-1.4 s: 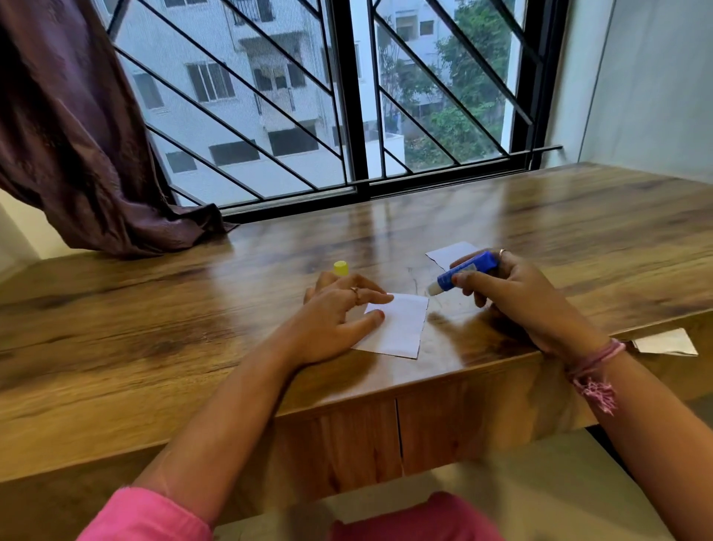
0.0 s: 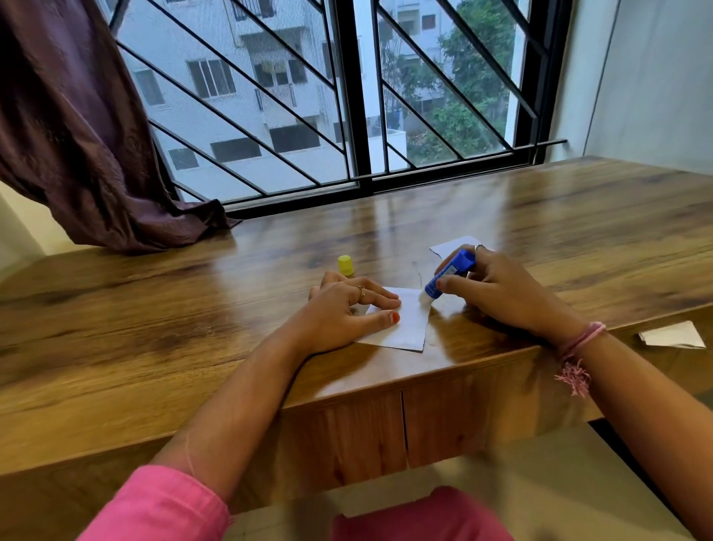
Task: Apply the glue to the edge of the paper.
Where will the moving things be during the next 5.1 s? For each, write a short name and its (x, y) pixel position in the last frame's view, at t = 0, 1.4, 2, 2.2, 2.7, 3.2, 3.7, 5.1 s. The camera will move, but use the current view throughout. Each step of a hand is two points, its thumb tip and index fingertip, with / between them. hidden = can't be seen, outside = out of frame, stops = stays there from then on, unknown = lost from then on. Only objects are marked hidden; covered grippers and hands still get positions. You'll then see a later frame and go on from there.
blue glue stick: (448, 274) (449, 278) (445, 280) (445, 281) (443, 288) (440, 295) stops
right hand: (438, 278)/(442, 274) (437, 284)/(440, 278) (432, 287)/(439, 284) (431, 286)/(440, 285) (430, 291)/(436, 290) (428, 298)/(431, 296) stops

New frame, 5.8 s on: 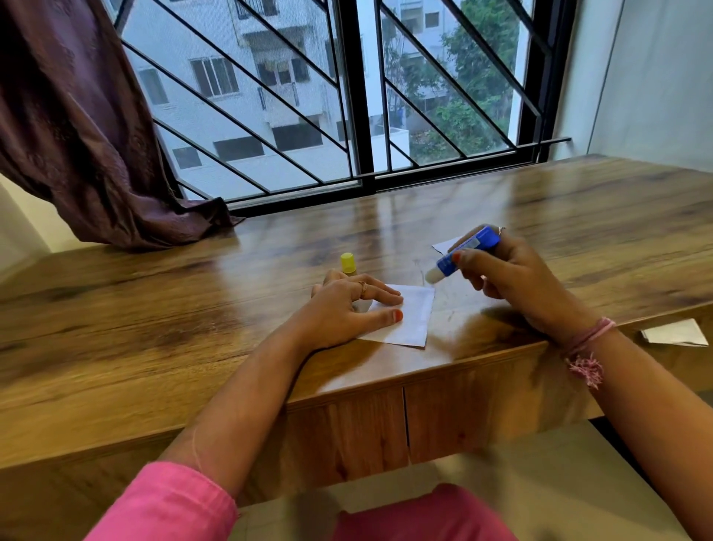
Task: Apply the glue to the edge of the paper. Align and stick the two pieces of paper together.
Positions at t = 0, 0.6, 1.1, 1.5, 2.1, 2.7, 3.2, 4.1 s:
blue glue stick: (462, 253) (435, 261) (405, 232) (373, 231) (361, 243) stops
white paper piece: (447, 245) (447, 245) (447, 245) (447, 245) (447, 245) (447, 245) (476, 244) (483, 246)
left hand: (402, 313)/(404, 300) (352, 255)/(354, 261) (317, 249)/(318, 255) (315, 249)/(316, 254) (320, 251)/(323, 257) (323, 253)/(326, 259) (340, 262)/(338, 268) (373, 292)/(397, 309)
right hand: (455, 254)/(455, 256) (438, 274)/(435, 255) (404, 244)/(403, 230) (379, 245)/(375, 231) (370, 255)/(362, 240) (422, 236)/(411, 217) (482, 244)/(481, 231) (465, 265)/(490, 238)

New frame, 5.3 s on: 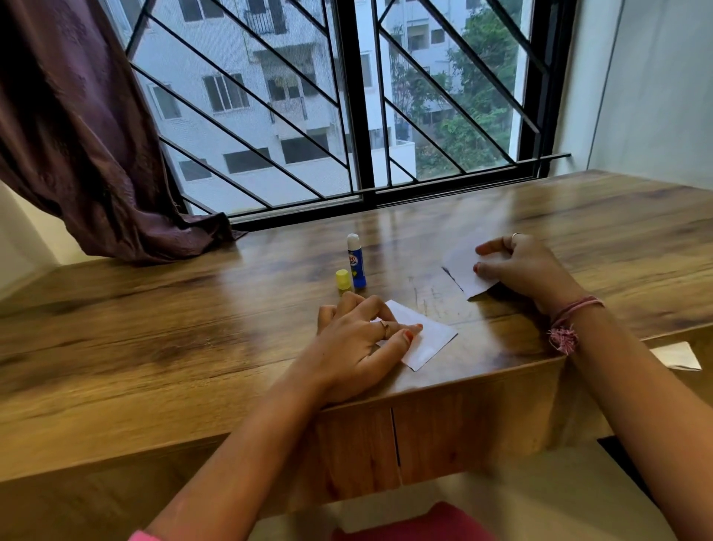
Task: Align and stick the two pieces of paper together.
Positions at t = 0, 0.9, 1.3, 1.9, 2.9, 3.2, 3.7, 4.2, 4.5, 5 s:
white paper piece: (417, 335) (404, 334) (404, 334) (407, 330) (385, 338) stops
white paper piece: (470, 268) (413, 284) (398, 278) (404, 275) (357, 293) (356, 296) (356, 301) (355, 304) stops
left hand: (408, 327)/(424, 319) (345, 318)/(350, 311) (360, 339)/(391, 315) (382, 339)/(411, 328) (345, 317)/(357, 298) (345, 317)/(358, 300) (344, 318)/(358, 302) (345, 319)/(358, 304) (351, 318)/(362, 309) (352, 321)/(364, 313)
right hand: (474, 268)/(474, 250) (448, 278)/(445, 265) (450, 272)/(446, 256) (452, 274)/(448, 256) (422, 296)/(404, 283) (422, 299)/(403, 286) (421, 304)/(403, 289) (421, 308)/(402, 292) stops

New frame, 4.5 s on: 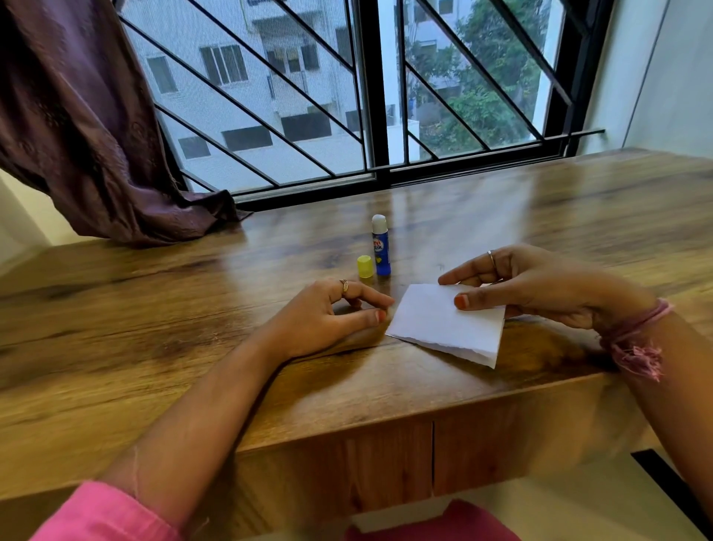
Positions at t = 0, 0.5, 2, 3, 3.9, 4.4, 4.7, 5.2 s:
left hand: (381, 313)/(393, 302) (383, 316)/(395, 307) (387, 319)/(396, 310) (391, 327)/(397, 315) stops
right hand: (468, 305)/(439, 285) (467, 307)/(439, 286) (466, 308)/(439, 286) (469, 306)/(442, 279) (462, 310)/(460, 294) stops

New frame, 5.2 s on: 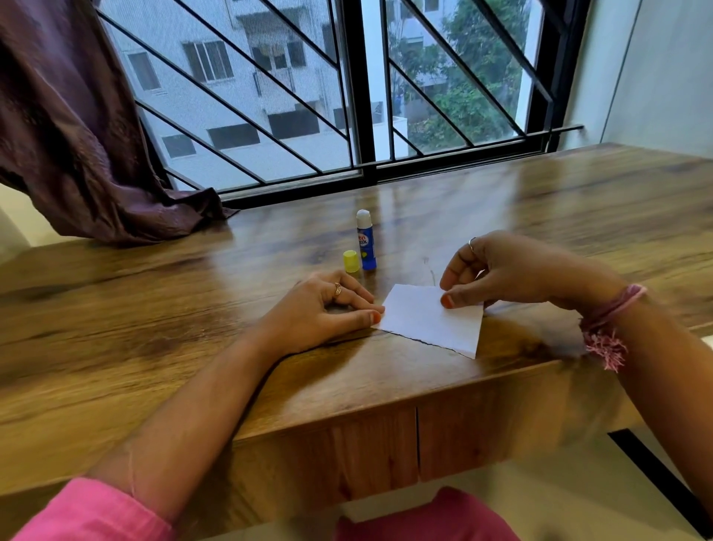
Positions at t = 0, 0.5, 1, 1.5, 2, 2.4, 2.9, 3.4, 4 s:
right hand: (442, 302)/(441, 290) (455, 299)/(453, 287) (453, 302)/(452, 289) (449, 304)/(449, 288) (467, 277)/(469, 273) (468, 313)/(421, 317) (422, 300)/(379, 313) (455, 319)/(411, 334) (514, 342)/(466, 353)

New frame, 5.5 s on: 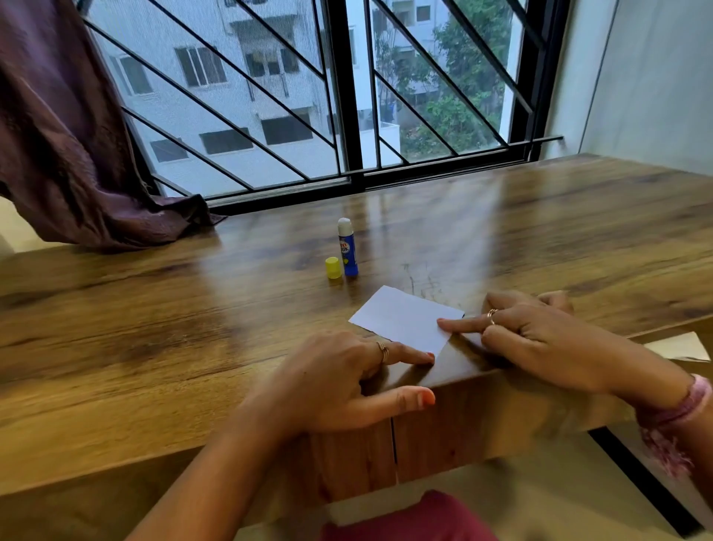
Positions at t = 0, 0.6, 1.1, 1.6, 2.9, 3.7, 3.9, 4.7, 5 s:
white paper piece: (405, 319) (404, 319) (404, 319) (400, 319) (398, 319) (385, 316) stops
left hand: (432, 388)/(441, 349) (429, 375)/(430, 350) (402, 339)/(385, 320) (380, 322)/(381, 299) (399, 355)/(412, 348) (362, 310)/(358, 282) (414, 363)/(421, 322) (425, 379)/(429, 332) (422, 379)/(429, 330)
right hand: (477, 321)/(430, 323) (483, 309)/(439, 311) (458, 343)/(414, 328) (459, 321)/(419, 315) (459, 287)/(428, 297) (459, 322)/(418, 323) (461, 309)/(422, 306) (444, 287)/(413, 294) (446, 287)/(413, 290)

